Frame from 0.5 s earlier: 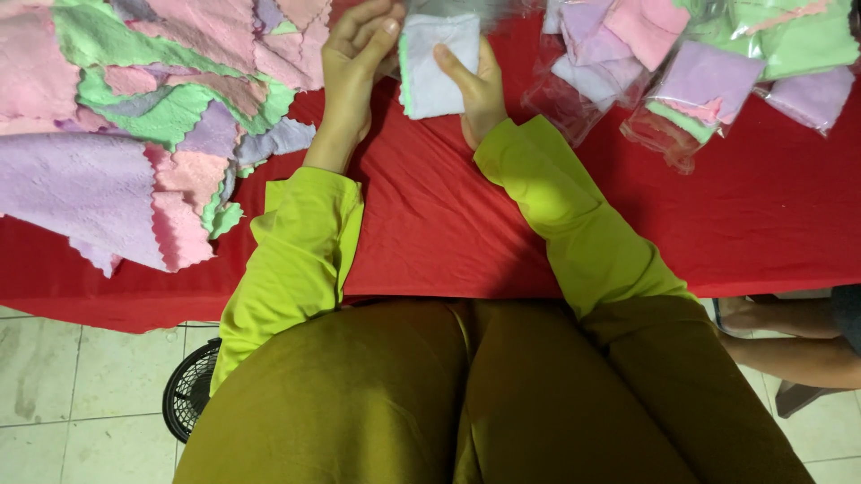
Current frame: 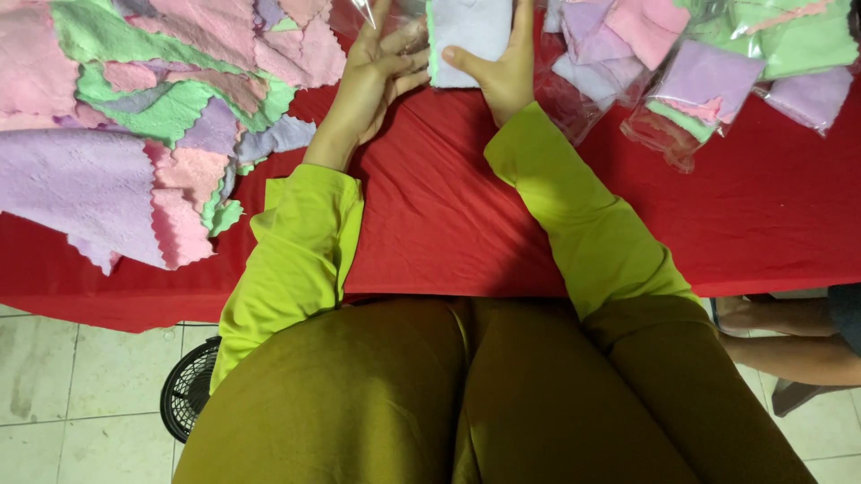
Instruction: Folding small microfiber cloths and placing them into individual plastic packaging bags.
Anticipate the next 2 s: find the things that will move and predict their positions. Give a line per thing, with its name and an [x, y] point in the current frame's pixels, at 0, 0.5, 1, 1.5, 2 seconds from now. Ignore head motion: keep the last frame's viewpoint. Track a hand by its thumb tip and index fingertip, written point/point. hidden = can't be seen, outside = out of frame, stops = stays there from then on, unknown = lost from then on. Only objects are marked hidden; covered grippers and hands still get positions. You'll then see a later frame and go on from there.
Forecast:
folded lavender and green cloth stack: [470, 38] [474, 34] [458, 48] stops
clear plastic packaging bag: [387, 19] [400, 25] [425, 36] [455, 50] [455, 48]
left hand: [412, 59]/outside [439, 67]/outside [429, 54]/outside [459, 81]/[435, 1] [451, 73]/[433, 7]
right hand: [439, 48]/outside [446, 38]/outside [464, 17]/[446, 8] [480, 9]/[444, 0] [485, 9]/outside

